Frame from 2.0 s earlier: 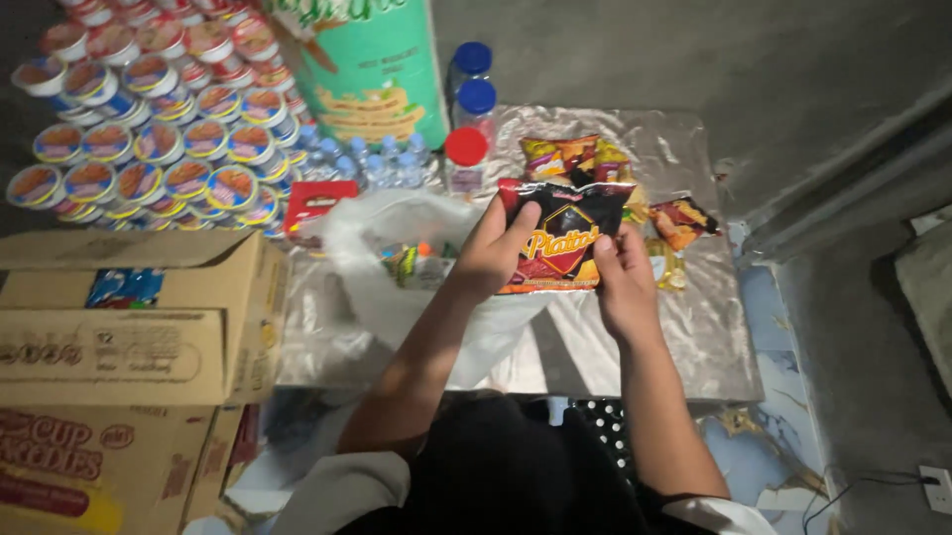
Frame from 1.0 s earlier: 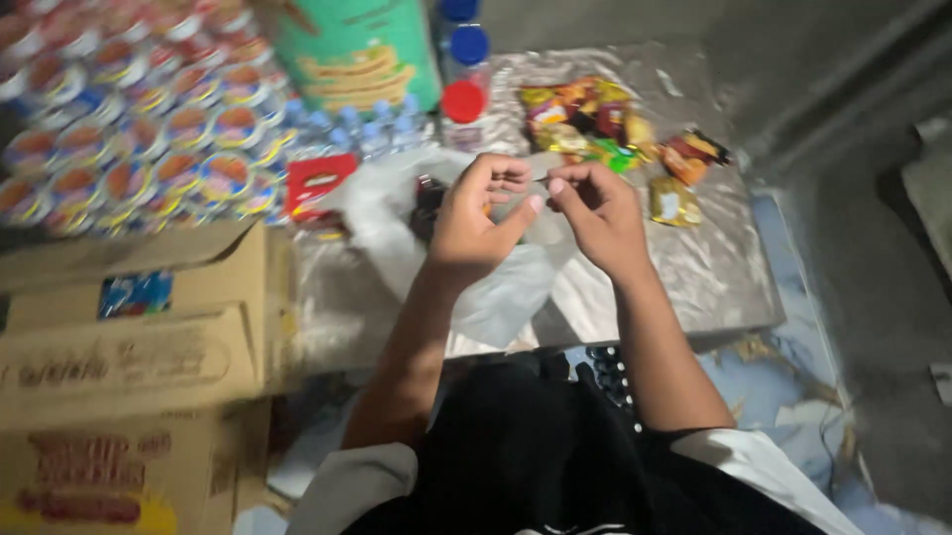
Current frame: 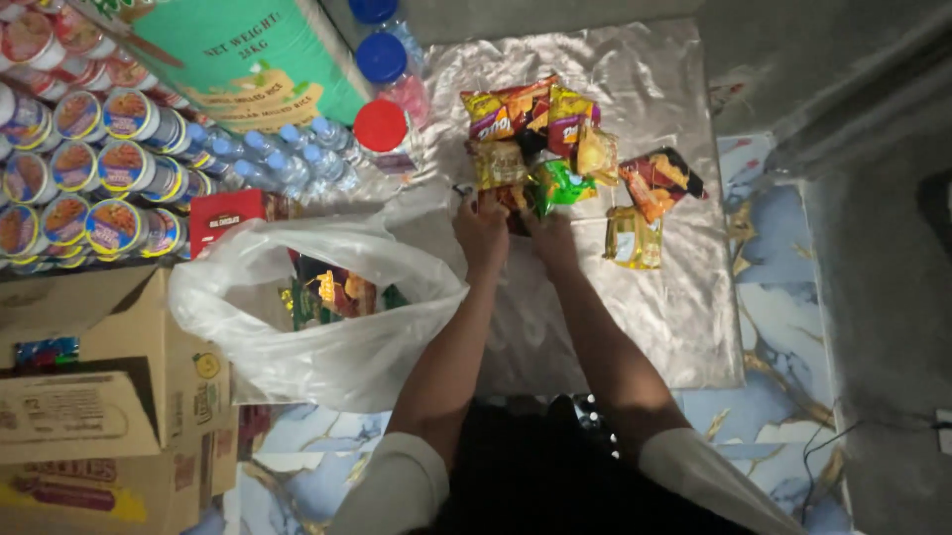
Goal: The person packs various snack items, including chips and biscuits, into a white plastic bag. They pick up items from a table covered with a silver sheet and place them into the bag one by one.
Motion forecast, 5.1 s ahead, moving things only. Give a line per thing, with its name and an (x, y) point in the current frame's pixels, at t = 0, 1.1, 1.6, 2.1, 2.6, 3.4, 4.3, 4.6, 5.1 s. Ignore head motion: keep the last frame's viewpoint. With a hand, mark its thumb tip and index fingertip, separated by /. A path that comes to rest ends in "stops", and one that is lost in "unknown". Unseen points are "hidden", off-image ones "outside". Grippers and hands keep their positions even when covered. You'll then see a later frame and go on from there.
white plastic bag: (320, 312) (320, 312) (319, 313) (334, 302) (323, 311) (296, 321) (290, 313) stops
black and red Piattos chip packet: (509, 205) (548, 273) (402, 260) (326, 288) (313, 295) (333, 275) (298, 283) stops
left hand: (498, 204)/(476, 199) (485, 280)/(484, 247) (299, 389)/(265, 312) (284, 370)/(292, 360) (237, 325)/(227, 311) (172, 341)/(156, 317) (177, 323)/(125, 283) (335, 306)/(301, 264) (549, 179)/(537, 156)
right hand: (522, 214)/(535, 214) (571, 293)/(578, 252) (361, 298)/(396, 250) (278, 319)/(292, 267) (313, 345)/(296, 270) (272, 280)/(290, 248) (268, 311)/(241, 289) (354, 301)/(343, 274) (528, 245)/(548, 199)

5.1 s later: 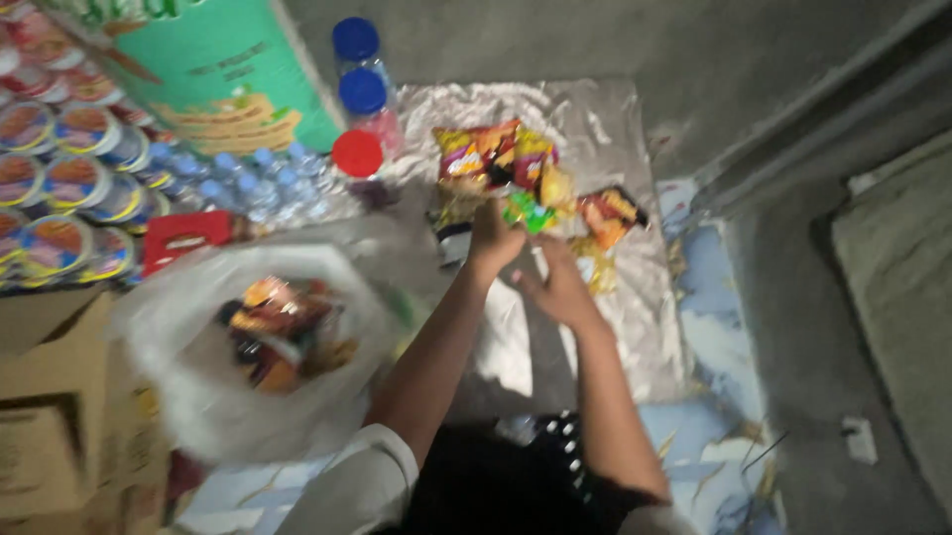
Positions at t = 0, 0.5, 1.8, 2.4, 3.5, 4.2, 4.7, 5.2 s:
white plastic bag: (253, 349) (253, 349) (253, 349) (253, 349) (253, 349) (273, 377) (280, 372) (249, 363)
black and red Piattos chip packet: (498, 150) (500, 150) (508, 247) (403, 314) (257, 372) (229, 357) (272, 331) (262, 343)
left hand: (520, 223)/(508, 203) (506, 171)/(484, 175) (495, 250)/(489, 248) (353, 384)/(376, 276) (211, 357)/(223, 325) (235, 395)/(209, 377) (301, 434)/(288, 412) (352, 347)/(313, 303)
right hand: (515, 279)/(530, 238) (519, 272)/(531, 237) (504, 293)/(502, 214) (449, 262)/(436, 260) (295, 327)/(288, 303) (262, 342)/(255, 306) (305, 327)/(312, 308) (368, 282)/(368, 249)

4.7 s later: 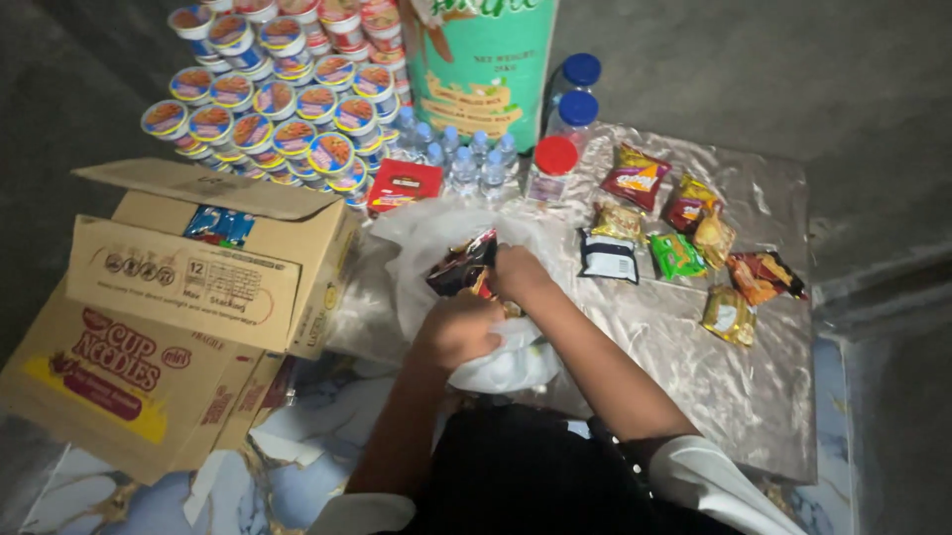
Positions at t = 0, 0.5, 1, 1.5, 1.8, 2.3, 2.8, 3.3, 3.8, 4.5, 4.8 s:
white plastic bag: (476, 297) (456, 281) stops
gold Crispy Patata packet: (729, 315) (729, 315) (729, 315) (729, 315) (725, 317) (664, 340) (666, 334) (633, 344) (632, 345) (636, 357) (636, 357)
left hand: (500, 342)/(495, 321) (608, 269)/(602, 222) (690, 308)/(675, 278) (632, 379)/(636, 332) (632, 379)/(631, 337) (629, 371)/(625, 320) (650, 332)/(644, 326) (627, 361)/(642, 339) (626, 377)/(631, 338) (634, 362)/(628, 314) (681, 295)/(678, 266)
right hand: (493, 275)/(500, 264) (610, 235)/(616, 212) (701, 287)/(717, 266) (683, 342)/(699, 313) (687, 343)/(696, 319) (654, 378)/(652, 358) (692, 342)/(715, 325) (624, 365)/(638, 336) (626, 365)/(637, 332) (658, 325)/(673, 301) (699, 267)/(713, 258)

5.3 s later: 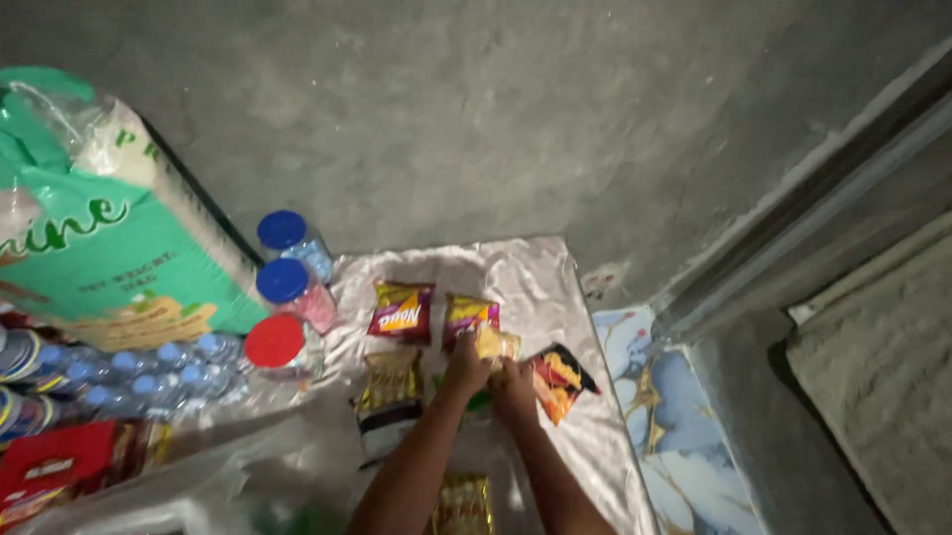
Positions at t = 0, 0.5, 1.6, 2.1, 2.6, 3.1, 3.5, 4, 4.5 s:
gold Crispy Patata packet: (463, 505) (463, 505) (463, 505) (463, 505) (463, 505) (463, 505) (467, 506) (461, 498) (466, 483)
gold Crispy Patata packet: (497, 348) (485, 352) (423, 504) outside outside outside (448, 524) (446, 512) (425, 523)
gold Crispy Patata packet: (391, 380) (391, 380) (391, 380) (391, 380) (394, 347) (429, 465) (453, 490) (451, 492) (441, 493)
left hand: (489, 358)/(474, 327) (478, 377)/(468, 357) (438, 484)/(417, 461) (428, 465)/(425, 450) (405, 358)/(387, 365) (419, 427)/(409, 407) (440, 474)/(419, 449) (434, 482)/(424, 463) (436, 487)/(434, 465)
right hand: (494, 375)/(503, 357) (499, 380)/(508, 368) (454, 495)/(446, 465) (457, 478)/(453, 448) (441, 434)/(441, 413) (440, 458)/(440, 404) (463, 478)/(485, 442) (460, 485)/(485, 446) (455, 494)/(464, 446)

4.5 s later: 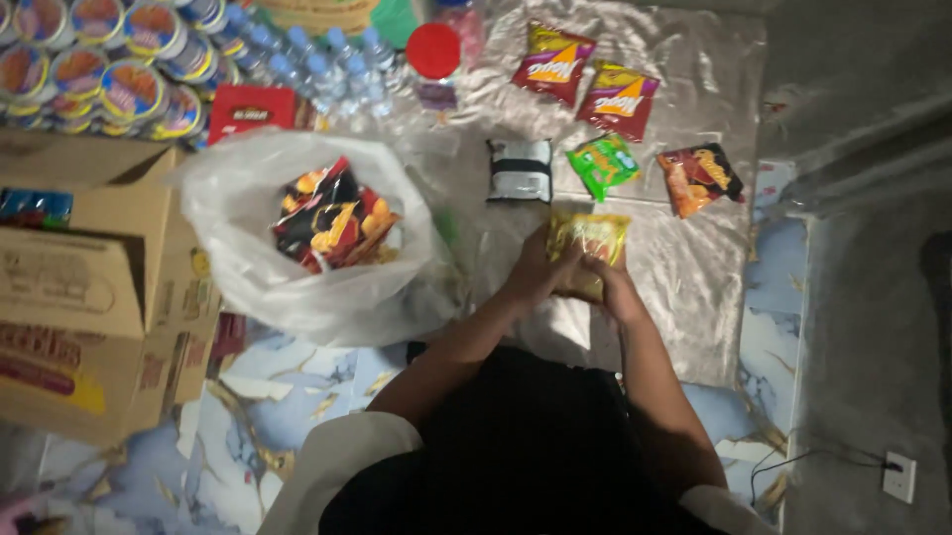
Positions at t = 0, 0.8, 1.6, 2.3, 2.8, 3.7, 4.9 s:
white plastic bag: (315, 238) (315, 238) (306, 244) (326, 245) (331, 262) (361, 216) (369, 232)
gold Crispy Patata packet: (583, 265) (356, 203) (347, 216) (392, 275) (392, 262) (399, 227) (386, 248)
gold Crispy Patata packet: (585, 257) (268, 228) (272, 232) (345, 285) (350, 275) (385, 234) (381, 252)
gold Crispy Patata packet: (586, 250) (323, 206) (321, 221) (369, 282) (369, 269) (397, 231) (387, 251)
left hand: (580, 245)/(576, 230) (308, 231)/(288, 175) (369, 332)/(378, 325) (333, 331)/(323, 318) (342, 258)/(353, 242) (322, 251)/(317, 176) (385, 229)/(393, 196)
right hand: (588, 260)/(602, 228) (342, 219)/(351, 136) (337, 221)/(340, 177) (402, 279)/(376, 275) (382, 291)/(362, 255) (416, 241)/(392, 221) (373, 268)/(371, 218)

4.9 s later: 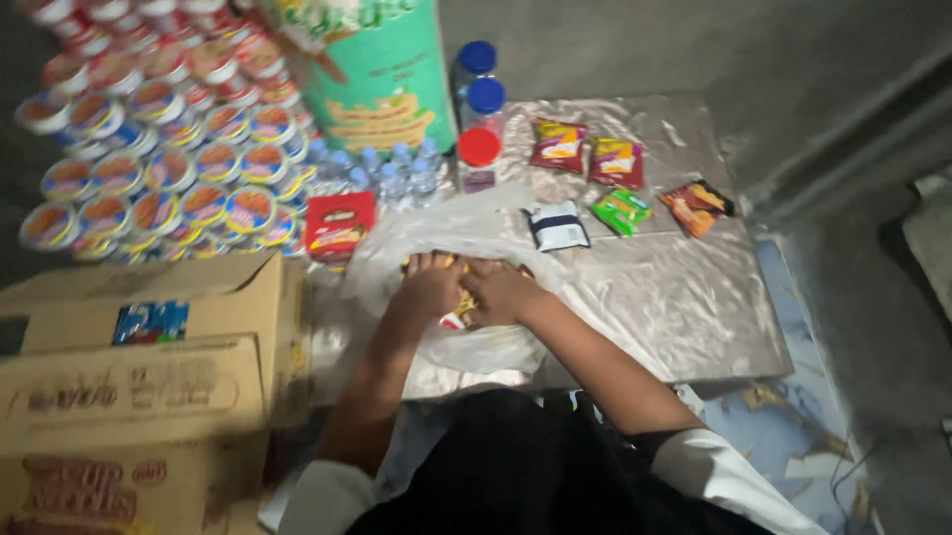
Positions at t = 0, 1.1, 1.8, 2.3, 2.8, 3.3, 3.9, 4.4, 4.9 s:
white plastic bag: (454, 290) (433, 280) stops
gold Crispy Patata packet: (464, 305) (493, 264) stops
gold Crispy Patata packet: (467, 305) (511, 262) stops
gold Crispy Patata packet: (470, 305) (537, 253) stops
blue Piattos chip packet: (556, 227) (556, 227) (556, 227) (601, 255) (656, 256) (616, 286) (616, 281) (633, 285) (633, 285)
black and orange Piattos chip packet: (696, 207) (696, 207) (696, 207) (696, 207) (696, 207) (696, 207) (696, 207) (682, 211) (687, 234)
left hand: (459, 289)/(460, 261) (613, 292)/(600, 262) (590, 259)/(581, 238) (601, 251)/(585, 234) (659, 250)/(641, 228) (598, 289)/(583, 257) (600, 304)/(597, 271) (667, 262)/(662, 233) (624, 250)/(613, 246)
right hand: (466, 318)/(456, 276) (623, 298)/(639, 263) (619, 302)/(635, 269) (632, 286)/(665, 230) (680, 251)/(674, 260) (617, 315)/(616, 281) (607, 317)/(616, 279) (684, 226)/(698, 240) (689, 255)/(692, 254)

